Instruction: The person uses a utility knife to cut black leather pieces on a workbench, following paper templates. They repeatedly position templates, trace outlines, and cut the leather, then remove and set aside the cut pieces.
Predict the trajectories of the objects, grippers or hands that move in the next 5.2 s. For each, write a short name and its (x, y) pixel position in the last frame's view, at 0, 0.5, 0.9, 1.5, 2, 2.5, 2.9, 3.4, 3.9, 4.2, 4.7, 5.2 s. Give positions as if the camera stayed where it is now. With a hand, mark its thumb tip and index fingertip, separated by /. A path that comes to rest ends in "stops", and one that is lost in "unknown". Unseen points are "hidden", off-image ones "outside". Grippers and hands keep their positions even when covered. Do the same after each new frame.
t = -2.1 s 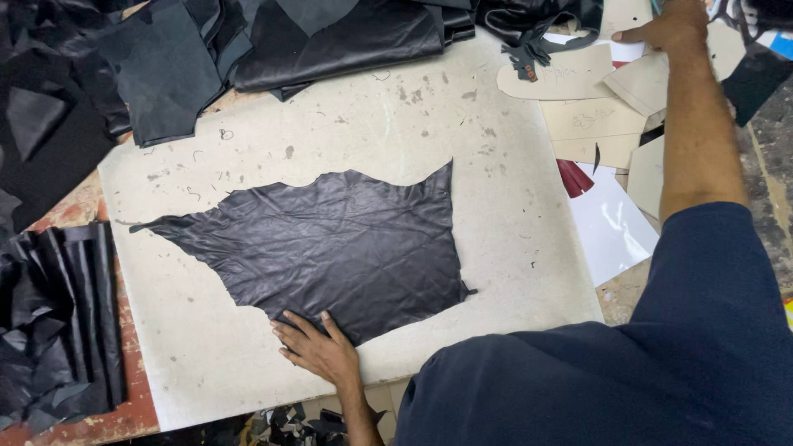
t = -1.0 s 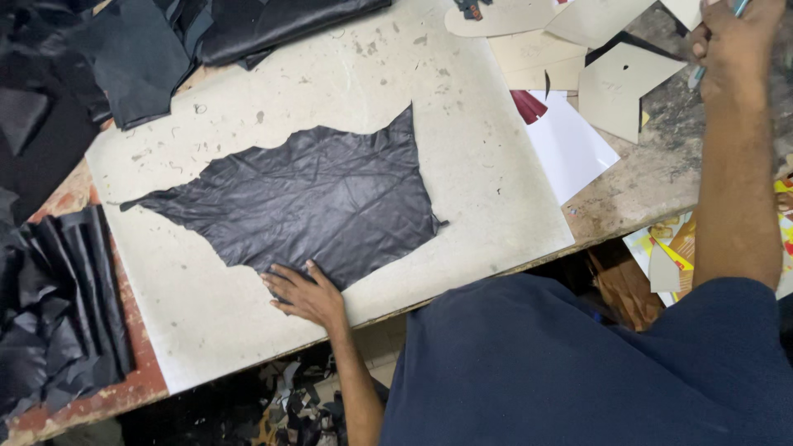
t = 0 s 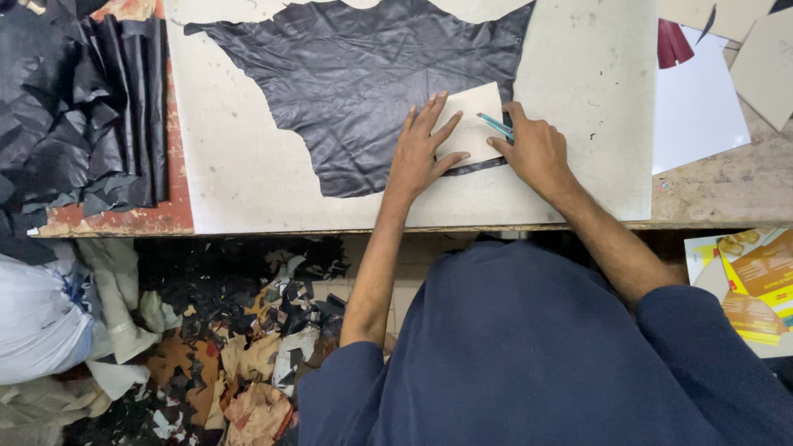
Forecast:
square cardboard template with yellow printed back: (468, 126) (472, 130) (477, 131) (476, 132) (477, 132) (476, 132) (476, 130) (476, 130) (367, 158) (356, 160) stops
teal utility knife: (497, 125) (527, 151) (569, 141) (523, 153) (554, 144) (529, 156) (514, 169) (503, 172) (396, 194) (383, 197) (384, 192) (378, 191)
left hand: (459, 157)/(454, 115) (458, 153)/(469, 111) (469, 167)/(472, 115) (474, 167)/(474, 116) (474, 166)/(476, 117) (473, 158)/(484, 130) (470, 166)/(482, 140) (347, 183)/(323, 156) (335, 195)/(327, 178) (325, 197)/(326, 182) (328, 198)/(325, 180) (335, 198)/(330, 185)
right hand: (491, 145)/(510, 112) (518, 166)/(532, 147) (573, 157)/(583, 147) (514, 158)/(527, 151) (529, 156)/(543, 153) (529, 157)/(537, 150) (509, 166)/(510, 153) (502, 168)/(500, 149) (411, 201)/(394, 176) (396, 204)/(375, 180) (394, 198)/(373, 174) (384, 194)/(365, 176)

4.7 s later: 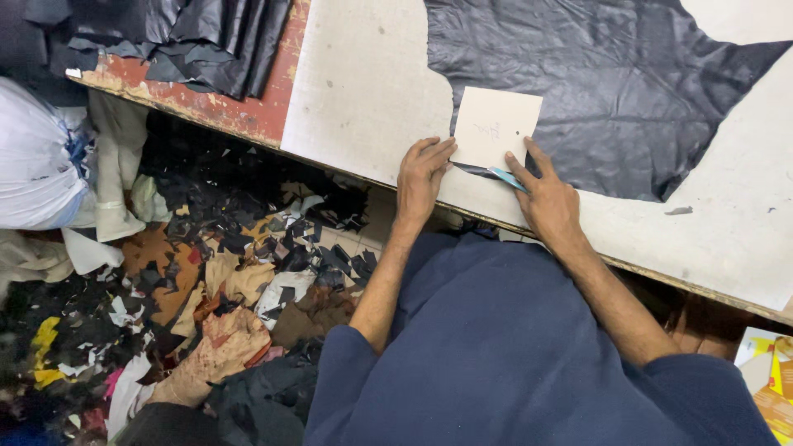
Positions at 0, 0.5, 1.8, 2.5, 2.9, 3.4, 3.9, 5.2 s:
teal utility knife: (508, 180) (505, 177) (528, 192) (653, 206) (652, 207) (537, 196) (508, 188) (469, 153)
left hand: (446, 165)/(454, 144) (454, 167)/(455, 151) (467, 145)/(492, 117) (465, 139)/(500, 110) (471, 153)/(490, 117) (460, 138)/(485, 113) (458, 140)/(474, 105) (512, 124)/(513, 115)
right hand: (514, 190)/(506, 157) (509, 183)/(499, 156) (519, 198)/(522, 172) (666, 218)/(676, 185) (666, 220)/(676, 185) (543, 200)/(534, 172) (525, 199)/(506, 164) (464, 161)/(474, 136)

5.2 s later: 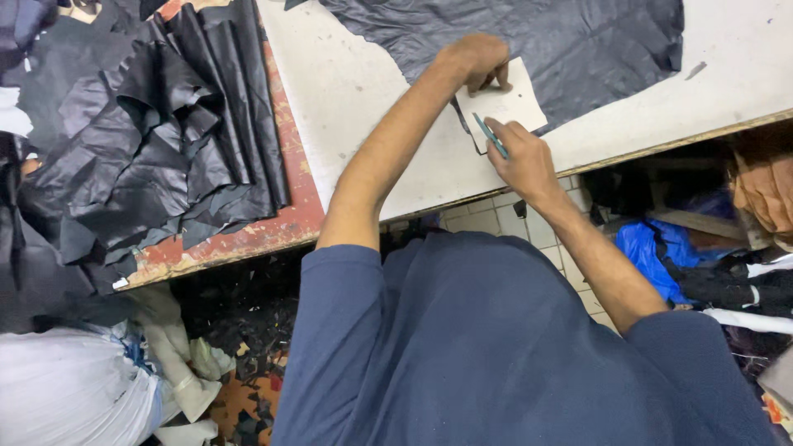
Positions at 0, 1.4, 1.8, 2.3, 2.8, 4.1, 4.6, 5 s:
teal utility knife: (492, 136) (601, 139) (536, 71) (533, 78) (576, 171) (604, 99) (629, 53) (498, 61)
thin black leather strip: hidden hidden hidden hidden hidden (515, 142) (562, 187) hidden
left hand: (504, 93)/(499, 87) (496, 130)/(509, 87) (500, 103)/(519, 78) (510, 140)/(522, 85) (506, 138)/(519, 87) (485, 106)/(517, 94) (496, 121)/(518, 91) (497, 124)/(506, 95)
right hand: (491, 145)/(488, 121) (596, 143)/(597, 123) (536, 77)/(532, 60) (532, 82)/(527, 65) (573, 178)/(567, 158) (592, 121)/(571, 114) (572, 75)/(558, 67) (483, 83)/(469, 77)

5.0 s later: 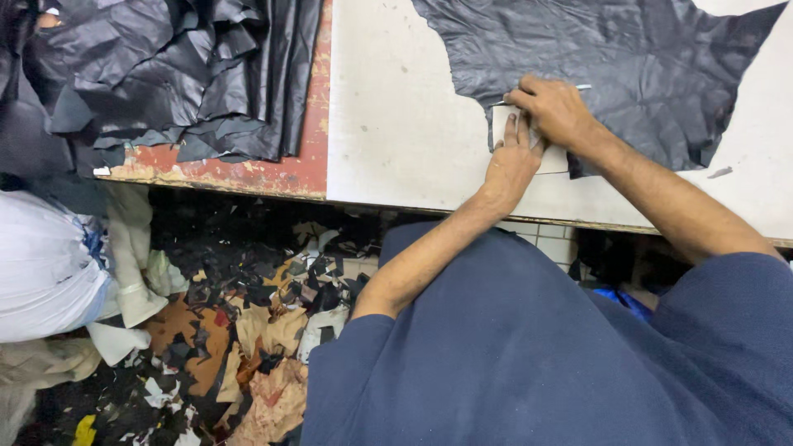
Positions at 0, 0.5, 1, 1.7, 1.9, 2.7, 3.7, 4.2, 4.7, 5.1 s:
square cardboard template with yellow printed back: (529, 139) (528, 138) (521, 146) (495, 14) (525, 15) (635, 43) (625, 120) (605, 125) (600, 127) (599, 129)
teal utility knife: (545, 94) (631, 97) (586, 111) (539, 149) (565, 164) (751, 175) (659, 142) (637, 135) stops
black leather square: hidden hidden hidden (521, 139) (526, 140) (692, 179) outside stops
left hand: (521, 154)/(540, 129) (512, 152)/(541, 127) (504, 185)/(536, 123) (463, 49)/(466, 40) (503, 32)/(503, 24) (603, 49)/(609, 35) (597, 164)/(582, 150) (549, 174)/(541, 153) (556, 169)/(558, 149) (559, 169)/(560, 152)
right hand: (523, 110)/(512, 99) (609, 110)/(589, 93) (585, 123)/(590, 113) (536, 153)/(551, 148) (542, 157)/(552, 155) (730, 174)/(726, 171) (639, 149)/(665, 117) (624, 146)/(662, 91) (615, 147)/(647, 98) (616, 148)/(641, 105)

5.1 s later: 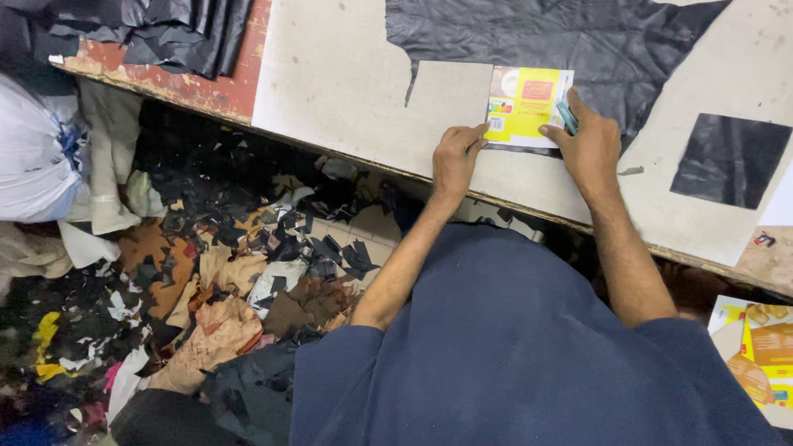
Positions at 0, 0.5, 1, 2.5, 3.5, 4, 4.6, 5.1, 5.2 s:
square cardboard template with yellow printed back: (528, 108) (527, 108) (524, 107) (526, 110) (527, 114) (525, 115) (536, 121) stops
teal utility knife: (567, 119) (564, 118) (552, 125) (547, 63) (620, 83) (578, 110) (543, 156) (555, 160) (574, 160)
left hand: (484, 143)/(485, 124) (481, 140)/(485, 123) (503, 124)/(532, 108) (527, 126)/(542, 98) (523, 126)/(556, 94) (525, 124)/(563, 95) (503, 132)/(571, 106) (535, 115)/(572, 107) (535, 114)/(571, 106)
right hand: (543, 132)/(575, 91) (542, 132)/(572, 92) (539, 135)/(572, 93) (526, 76)/(514, 62) (621, 97)/(597, 74) (569, 132)/(578, 109) (549, 177)/(534, 156) (523, 167)/(514, 155) (546, 171)/(533, 157)

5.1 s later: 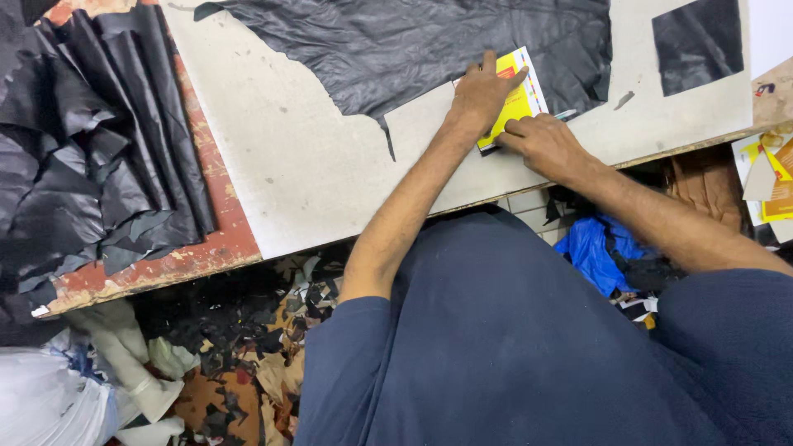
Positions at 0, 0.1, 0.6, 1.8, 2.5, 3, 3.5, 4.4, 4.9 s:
square cardboard template with yellow printed back: (502, 99) (501, 99) (499, 98) outside outside (430, 4) (477, 19) (562, 35) (514, 34)
teal utility knife: (545, 124) (561, 114) (552, 130) (506, 116) (739, 51) (626, 117) (603, 123) (660, 106) (581, 141)
black leather square: hidden hidden hidden (492, 128) (698, 25) (707, 22) stops
left hand: (498, 93)/(527, 68) (498, 93)/(526, 67) (493, 94)/(517, 62) (417, 16)/(407, 7) (418, 29)/(409, 20) (417, 31)/(408, 20) (467, 49)/(446, 30) (548, 77)/(535, 28) (507, 74)/(485, 37)
right hand: (520, 145)/(505, 140) (541, 137)/(522, 131) (567, 150)/(559, 134) (520, 116)/(510, 101) (703, 67)/(771, 27) (630, 112)/(630, 97) (603, 124)/(596, 100) (649, 95)/(655, 77) (598, 134)/(578, 110)

